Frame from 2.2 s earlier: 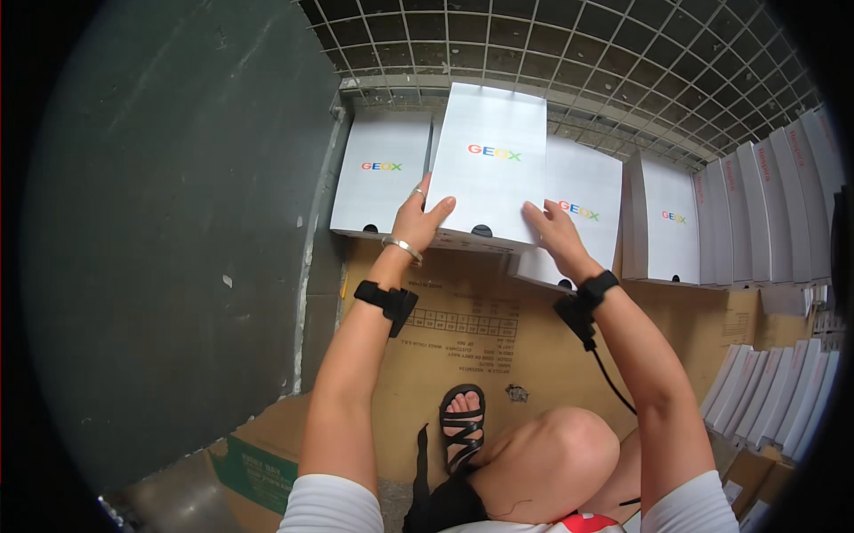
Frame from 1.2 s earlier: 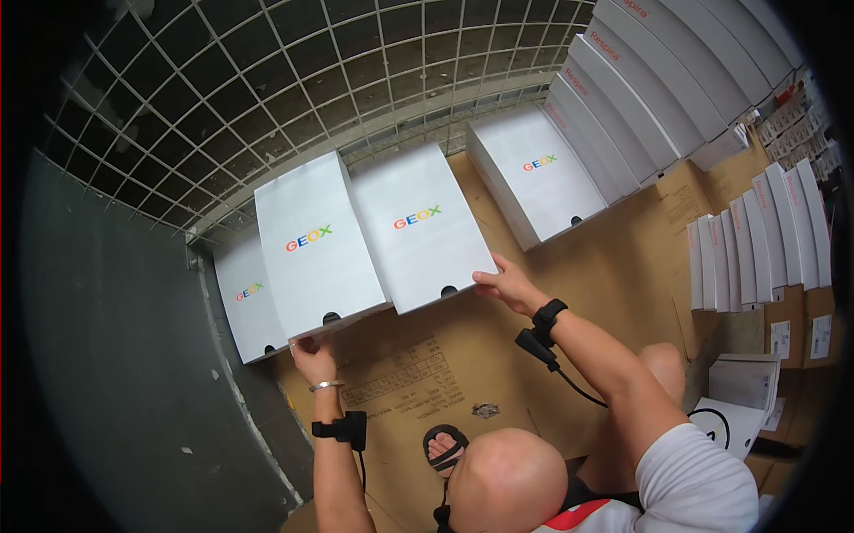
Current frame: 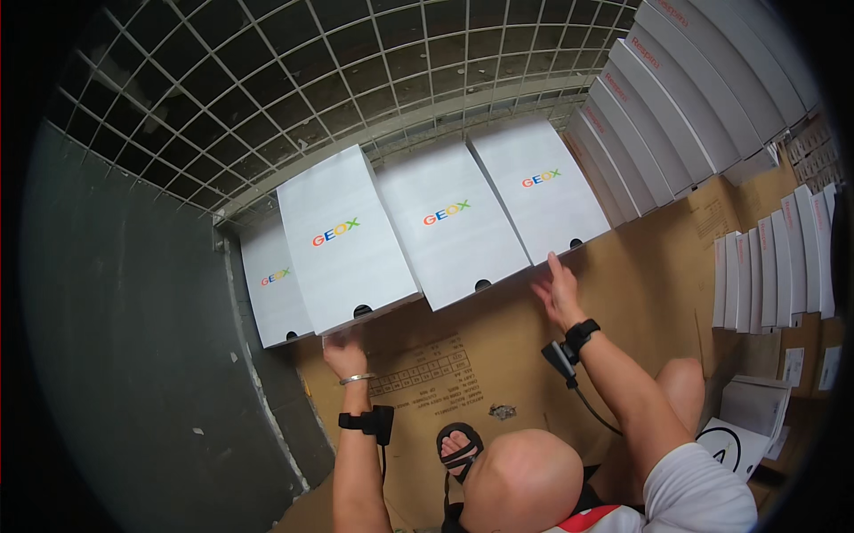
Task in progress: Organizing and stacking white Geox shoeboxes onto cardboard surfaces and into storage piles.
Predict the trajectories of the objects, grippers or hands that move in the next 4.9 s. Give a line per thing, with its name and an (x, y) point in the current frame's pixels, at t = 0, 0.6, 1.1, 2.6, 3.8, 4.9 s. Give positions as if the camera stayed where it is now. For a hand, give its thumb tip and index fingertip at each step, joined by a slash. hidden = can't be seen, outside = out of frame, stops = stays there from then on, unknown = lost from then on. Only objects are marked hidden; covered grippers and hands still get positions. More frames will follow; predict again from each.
white Geox shoebox: (343, 237) (329, 241) (342, 232) (368, 238) stops
left hand: (354, 323)/(344, 323) (361, 318)/(346, 313) (332, 321)/(340, 310) (513, 350)/(501, 304) (508, 352)/(494, 303) (506, 346)/(490, 299)
right hand: (550, 256)/(550, 262) (389, 275)/(408, 235) (399, 259)/(417, 230) (652, 206)/(639, 204) (645, 225)/(636, 223) (725, 164)/(712, 156)

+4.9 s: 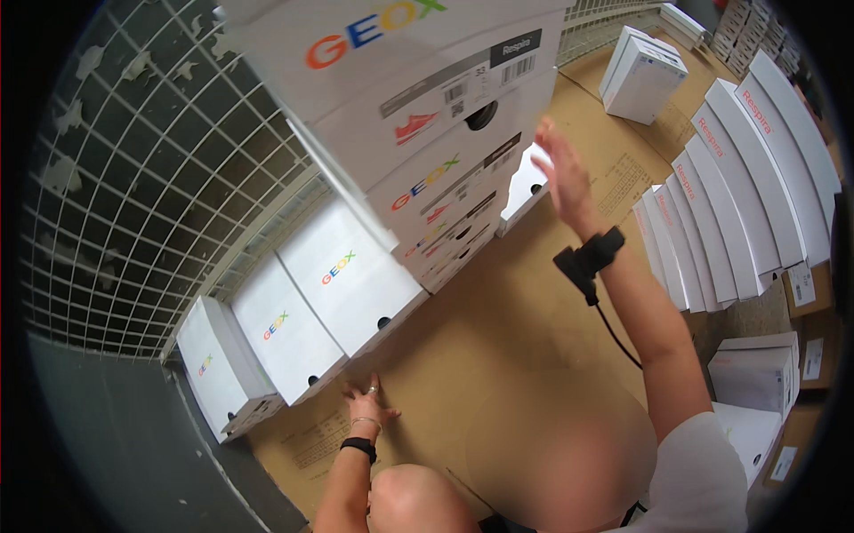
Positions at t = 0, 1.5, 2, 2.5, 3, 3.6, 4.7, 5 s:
white Geox shoebox: (794, 147) (799, 149) (794, 186) (772, 189) (786, 312) (252, 445) (313, 321) (313, 321)
white Geox shoebox: (524, 187) (524, 187) (524, 187) (524, 187) (524, 187) (524, 187) (524, 187) (490, 156)
left hand: (395, 414)/(367, 376) (788, 217)/(746, 181) (818, 273)/(777, 224) (742, 462)/(771, 359) outside/(605, 512) (264, 519)/(265, 468) (339, 408)/(321, 392) (404, 357)/(389, 349)

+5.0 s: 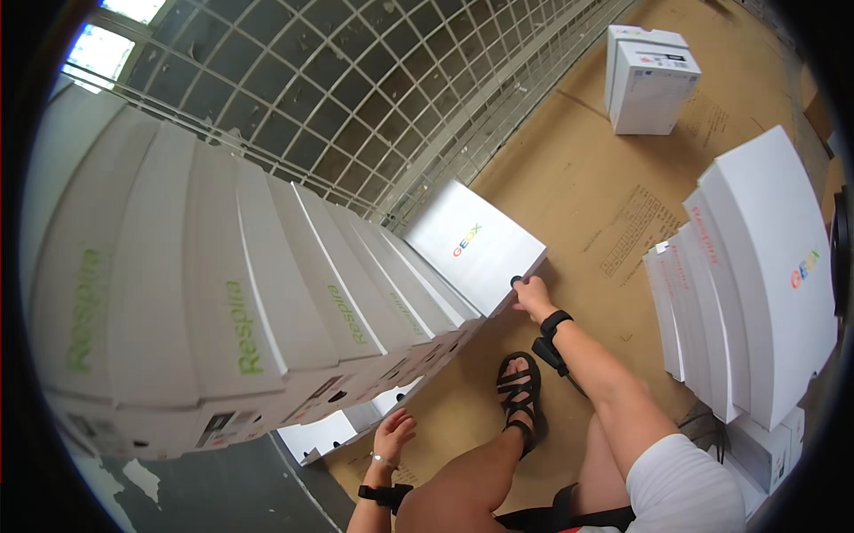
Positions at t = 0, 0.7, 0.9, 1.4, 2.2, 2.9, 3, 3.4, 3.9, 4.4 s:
white Geox shoebox: (334, 429) hidden hidden hidden hidden hidden hidden hidden hidden (350, 406)
white Geox shoebox: (474, 247) (549, 193) (539, 167) (535, 178) stops
tall stack of white Geox shoeboxes: (254, 300) (254, 300) (254, 300) (254, 300) (301, 312) (316, 288) (321, 290) (359, 268) (405, 186) (355, 164)
left hand: (410, 422)/(405, 411) (429, 396)/(430, 389) (425, 389)/(432, 383) (432, 392)/(431, 386) (425, 404)/(421, 401) (431, 372)/(427, 370) (431, 370)/(427, 368) (433, 353)/(429, 352) (437, 338)/(434, 336) (375, 377)/(375, 377)
right hand: (514, 281)/(518, 282) (596, 236)/(592, 240) (584, 202)/(581, 209) (590, 204)/(587, 209) (463, 354)/(469, 338) (469, 348)/(471, 339) (471, 350)/(474, 340) (495, 361)/(500, 344) (507, 301)/(505, 298) (509, 323)/(508, 323)

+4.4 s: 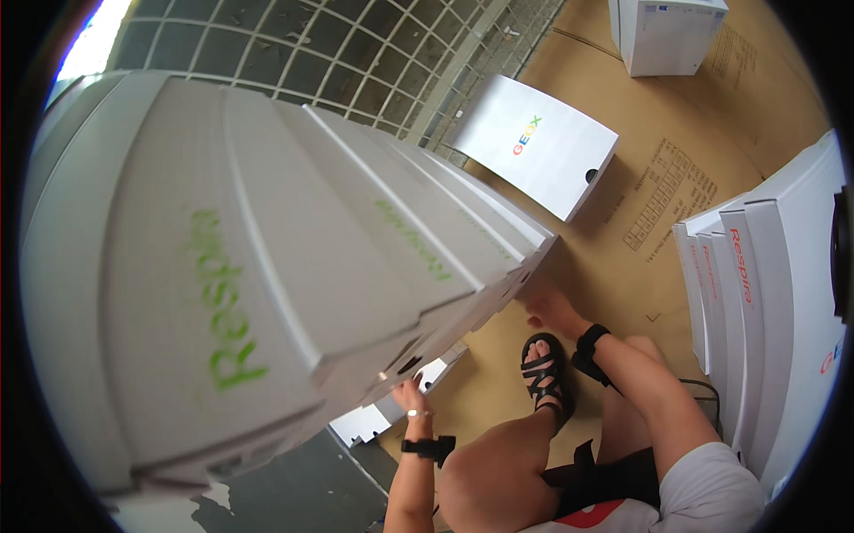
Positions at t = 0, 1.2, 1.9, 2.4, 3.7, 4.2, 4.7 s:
white Geox shoebox: (380, 413) (380, 378) (416, 320) (426, 310) (440, 300) (435, 292) (428, 297)
tall stack of white Geox shoeboxes: (280, 266) (280, 266) (280, 266) (404, 151) (463, 171) (443, 144) (457, 131)
left hand: (405, 372)/(405, 371) (415, 428)/(435, 392) (466, 367)/(469, 364) (461, 362)/(468, 358) (475, 351)/(470, 350) (468, 342)/(469, 343) (508, 328)/(504, 321)
right hand: (530, 307)/(529, 307) (556, 348)/(557, 341) (487, 339)/(496, 317) (543, 278)/(545, 270) (564, 282)/(563, 264) (557, 265)/(556, 251) (563, 272)/(562, 262)

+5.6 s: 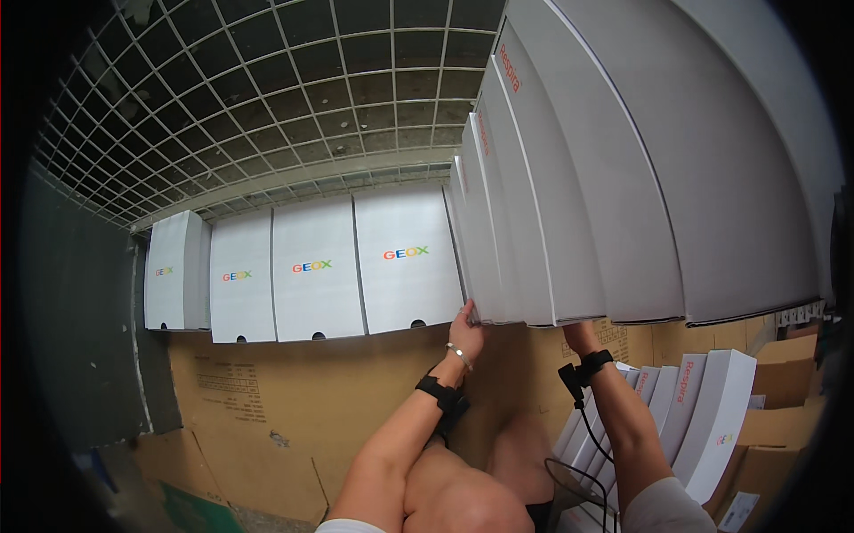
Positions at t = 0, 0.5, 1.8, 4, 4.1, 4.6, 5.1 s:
white Geox shoebox: (717, 426) (717, 426) (717, 426) (600, 225) (606, 228) (644, 283) (644, 283)
white Geox shoebox: hidden hidden (667, 439) (667, 439) (667, 439) (667, 439) (696, 415)
left hand: (488, 326)/(471, 301) (494, 334)/(477, 293) (550, 395)/(548, 363) (560, 385)/(532, 356) (560, 392)/(535, 362) (614, 467)/(594, 429) (685, 431)/(669, 409)
right hand: (555, 312)/(554, 304) (555, 295)/(555, 291) (573, 474)/(571, 465) (588, 263)/(580, 270) (592, 272)/(584, 276) (679, 481)/(694, 470) (703, 460)/(689, 453)

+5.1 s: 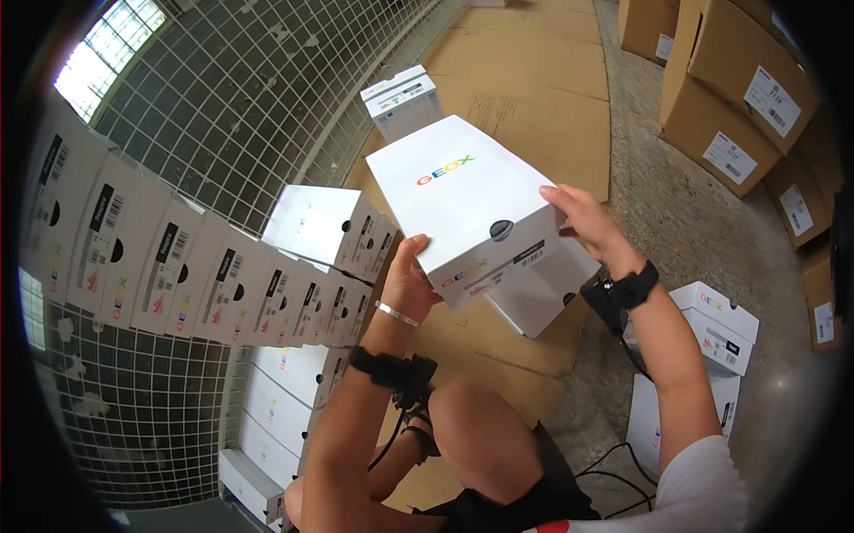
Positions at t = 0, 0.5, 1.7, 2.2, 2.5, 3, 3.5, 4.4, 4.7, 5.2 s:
white Geox shoebox: (460, 197) (399, 183) (201, 445) (265, 403) (257, 415) stops
white Geox shoebox: (540, 282) (540, 282) (540, 282) (540, 282) (540, 282) (515, 248) (491, 229) (471, 293) (354, 395) (251, 384)
left hand: (424, 238)/(441, 230) (371, 299)/(315, 240) (220, 499)/(215, 478) (277, 442)/(287, 437) (273, 463)/(281, 459) (294, 471)/(299, 470) (277, 460)/(270, 452) (329, 468)/(316, 460) (314, 465)/(320, 456) (245, 424)/(246, 413)
right hand: (545, 191)/(539, 206) (551, 225)/(514, 225) (223, 452)/(220, 425) (287, 406)/(300, 395) (309, 430)/(309, 417) (576, 295)/(572, 297) (539, 249)/(541, 264) (568, 302)/(556, 311) (459, 392)/(442, 379) (305, 411)/(306, 406)

